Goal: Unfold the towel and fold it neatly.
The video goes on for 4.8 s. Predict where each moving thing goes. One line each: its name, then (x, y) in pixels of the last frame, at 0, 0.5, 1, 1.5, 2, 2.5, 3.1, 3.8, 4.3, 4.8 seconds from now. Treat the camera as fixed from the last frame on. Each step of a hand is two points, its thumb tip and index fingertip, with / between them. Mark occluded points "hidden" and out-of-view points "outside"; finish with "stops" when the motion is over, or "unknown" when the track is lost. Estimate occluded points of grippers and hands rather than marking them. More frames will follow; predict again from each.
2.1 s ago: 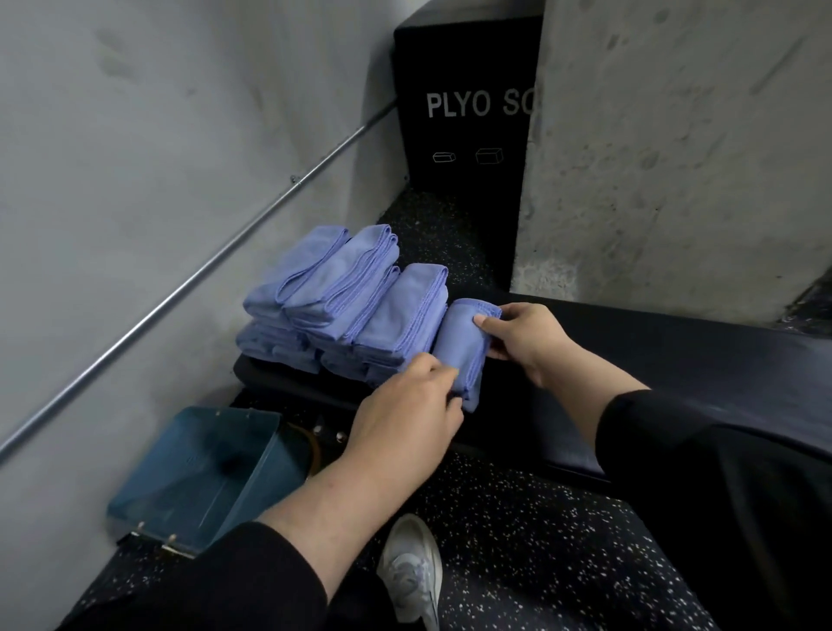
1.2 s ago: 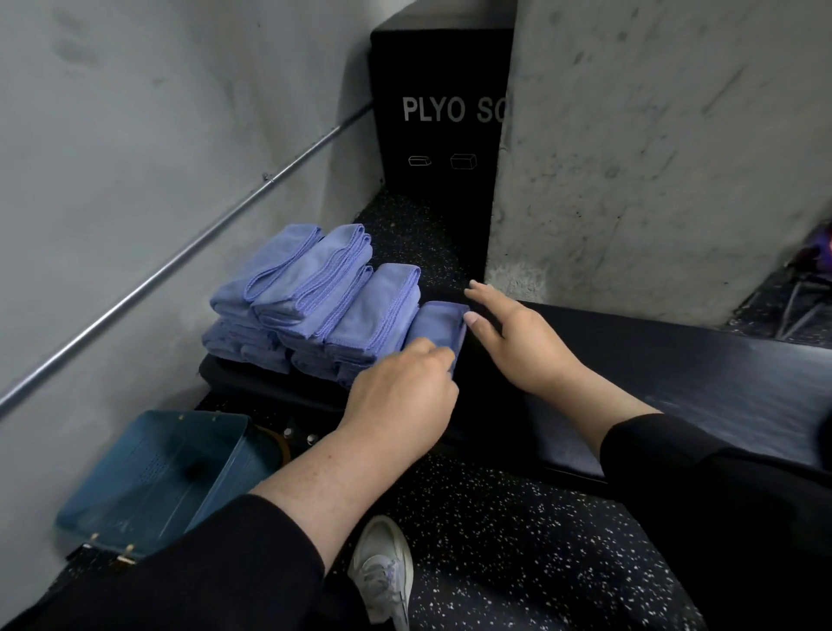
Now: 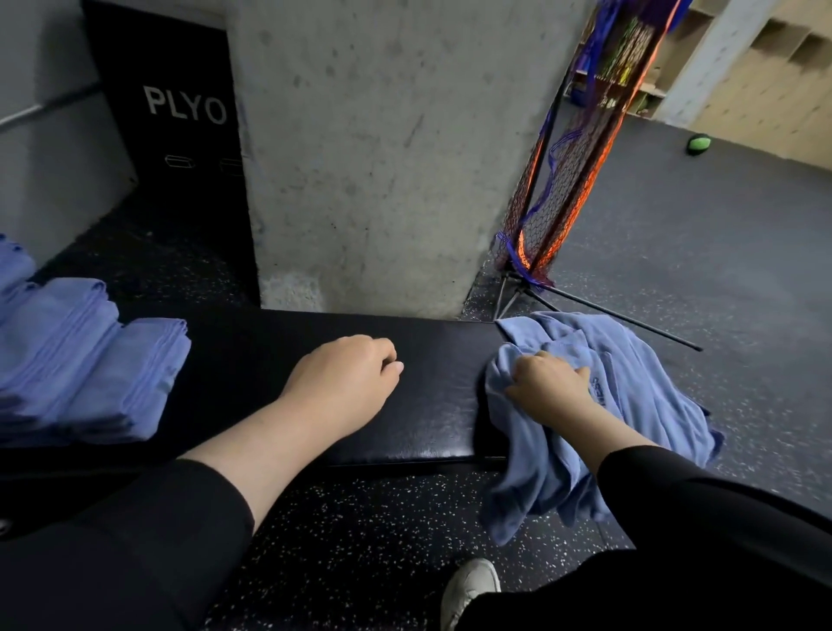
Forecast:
blue microfiber towel: (533, 429) (476, 405) (376, 394) (349, 413) (339, 399) (348, 412) (355, 407) (348, 405) stops
left hand: (396, 358)/(391, 367) (411, 347)/(402, 317) (344, 319)/(331, 345) (331, 356)/(314, 355) (233, 292)/(223, 315) (283, 354)/(268, 344) (275, 359)/(268, 367) (329, 375)/(324, 338) (329, 359)/(325, 327) (261, 355)/(233, 352)
right hand: (512, 386)/(521, 384) (475, 274)/(485, 299) (402, 271)/(396, 295) (415, 316)/(411, 295) (430, 303)/(430, 316) (391, 347)/(403, 295) (431, 356)/(441, 358) (386, 329)/(386, 324) (394, 334)/(390, 325) (412, 362)/(429, 348)

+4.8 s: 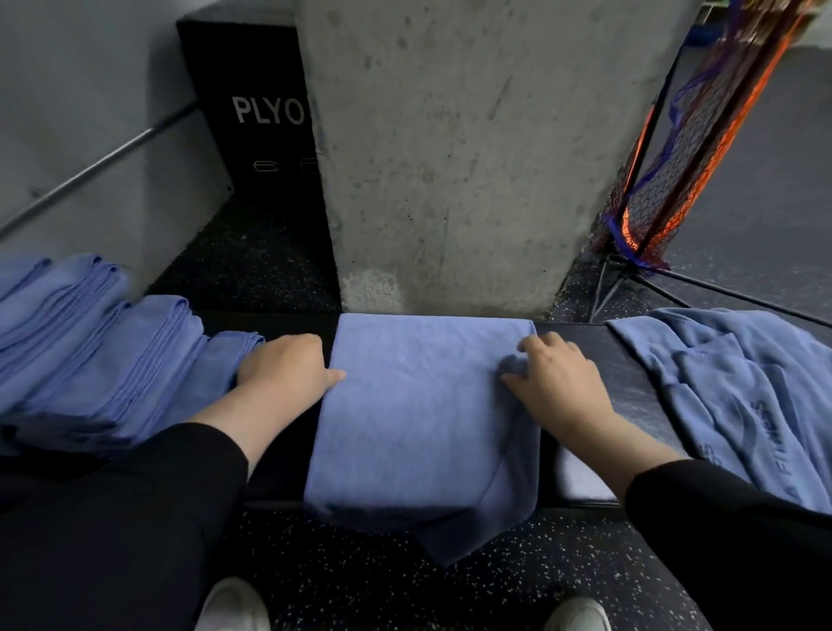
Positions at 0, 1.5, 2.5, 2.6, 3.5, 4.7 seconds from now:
blue microfiber towel: (426, 427) (433, 406) (459, 411) (460, 412) (459, 433) (443, 443)
left hand: (338, 368)/(310, 365) (384, 365)/(381, 337) (484, 531)/(468, 447) (492, 520)/(470, 451) (333, 470)/(327, 492) (347, 401)/(330, 423)
right hand: (505, 377)/(525, 359) (515, 391)/(511, 383) (562, 476)/(571, 475) (554, 455)/(567, 458) (587, 477)/(601, 499) (534, 415)/(550, 437)

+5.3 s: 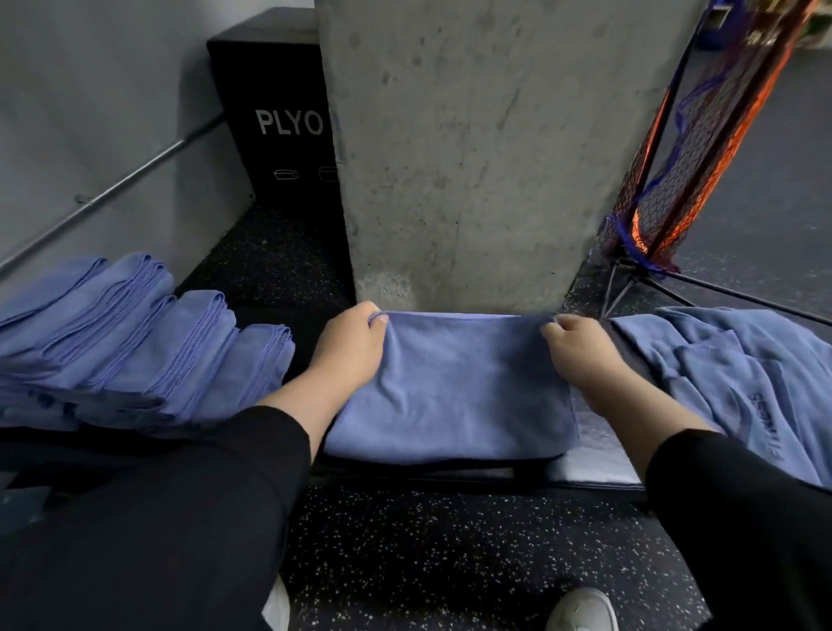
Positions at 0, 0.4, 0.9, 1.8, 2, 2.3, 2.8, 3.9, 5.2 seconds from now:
blue microfiber towel: (458, 388) (452, 402) (450, 422) (449, 420) (450, 419) (451, 408) (448, 412) (477, 293) (454, 372)
left hand: (378, 313)/(369, 337) (373, 336)/(363, 356) (361, 359)/(345, 374) (369, 348)/(352, 367) (365, 329)/(358, 349) (367, 322)/(359, 322) (373, 340)/(379, 339) (291, 169)/(302, 170) (394, 403)/(398, 379)
right hand: (550, 327)/(546, 347) (532, 348)/(537, 365) (540, 376)/(531, 390) (544, 354)/(554, 374) (550, 338)/(557, 362) (540, 331)/(551, 343) (524, 361)/(529, 352) (691, 166)/(688, 168) (506, 434)/(509, 421)

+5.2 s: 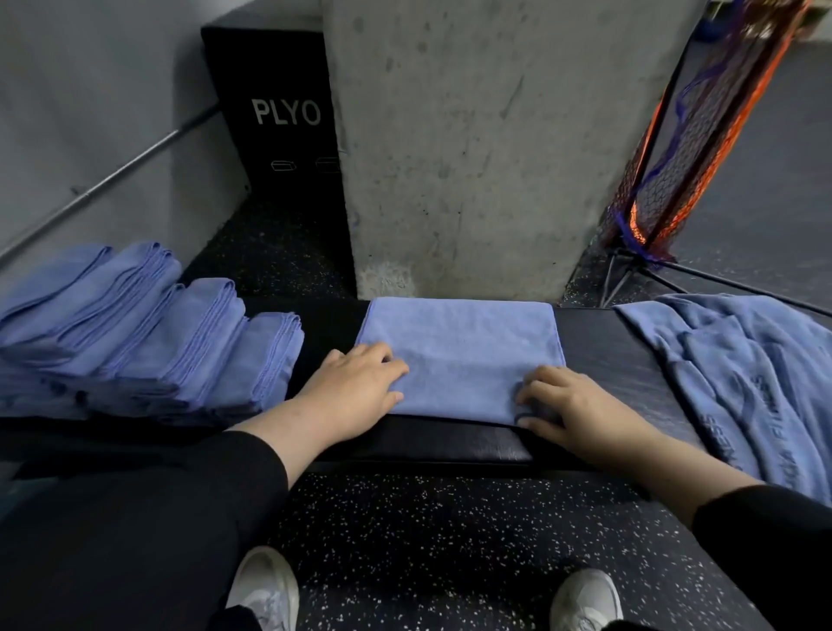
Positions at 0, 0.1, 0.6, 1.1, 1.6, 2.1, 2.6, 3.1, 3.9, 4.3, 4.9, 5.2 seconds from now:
blue microfiber towel: (464, 358) (465, 358) (460, 343) (469, 341) (471, 386) (461, 383) (462, 376) (464, 373) (459, 371) (442, 369) (439, 362) (436, 352)
left hand: (406, 389)/(408, 366) (402, 388)/(402, 370) (441, 378)/(439, 374) (375, 366)/(364, 379) (355, 398)/(331, 414) (354, 330)/(355, 341) (385, 306)/(378, 297) (441, 413)/(440, 392) (412, 365)/(402, 352) (407, 392)/(411, 347) (437, 422)/(438, 400) (448, 446)/(439, 403)
right hand: (517, 417)/(519, 405) (533, 430)/(531, 408) (549, 374)/(556, 377) (569, 384)/(562, 386) (602, 414)/(611, 428) (568, 346)/(580, 362) (538, 329)/(550, 319) (497, 365)/(492, 352) (497, 385)/(491, 376) (481, 410)/(476, 397) (492, 436)/(483, 419) (480, 401)/(487, 398)

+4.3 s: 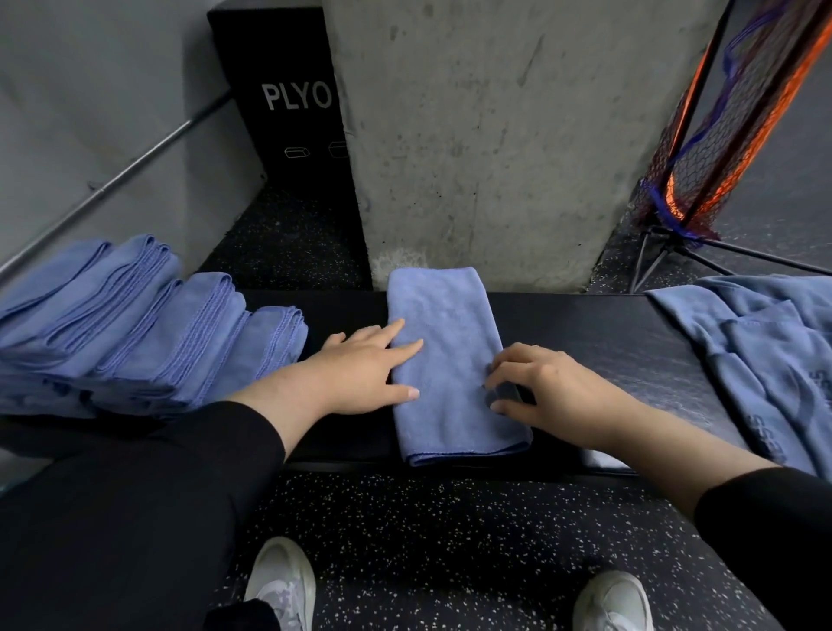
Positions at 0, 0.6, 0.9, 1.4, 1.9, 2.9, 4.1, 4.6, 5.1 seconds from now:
blue microfiber towel: (451, 364) (448, 357) (444, 347) (444, 337) (452, 382) (449, 371) (452, 377) (456, 371) (461, 330)
left hand: (414, 389)/(419, 341) (444, 424)/(447, 398) (456, 450)/(448, 402) (415, 386)/(409, 390) (403, 363)/(401, 378) (432, 376)/(433, 330) (417, 364)/(411, 360) (436, 392)/(426, 333) (433, 338)/(420, 326)
right hand: (494, 410)/(488, 395) (505, 439)/(495, 419) (492, 400)/(500, 397) (498, 387)/(491, 379) (498, 362)/(518, 378) (468, 371)/(470, 329) (483, 379)/(490, 363) (480, 411)/(476, 348) (494, 290)/(487, 300)

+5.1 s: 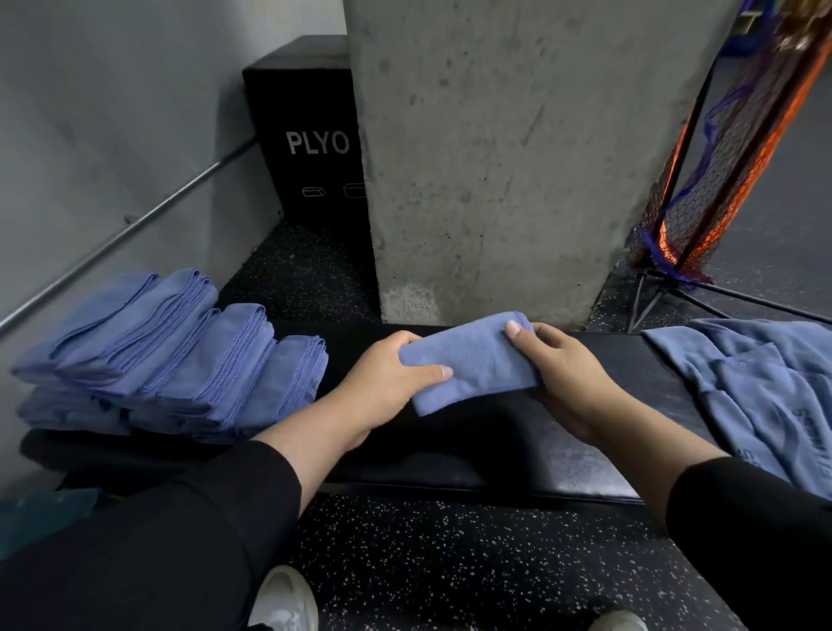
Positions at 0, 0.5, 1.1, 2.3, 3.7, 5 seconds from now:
blue microfiber towel: (472, 362) (388, 350) (273, 350) stops
blue microfiber towel: (761, 397) (761, 397) (761, 397) (761, 397) (816, 443) (499, 355)
left hand: (448, 368)/(435, 357) (355, 370)/(354, 362) (228, 374)/(218, 375) (314, 336)/(339, 323) (570, 365)/(564, 360) (454, 303)/(465, 318)
right hand: (503, 327)/(496, 335) (421, 322)/(416, 318) (298, 308)/(304, 320) (406, 333)/(405, 337) (774, 317)/(777, 325) (501, 294)/(501, 306)

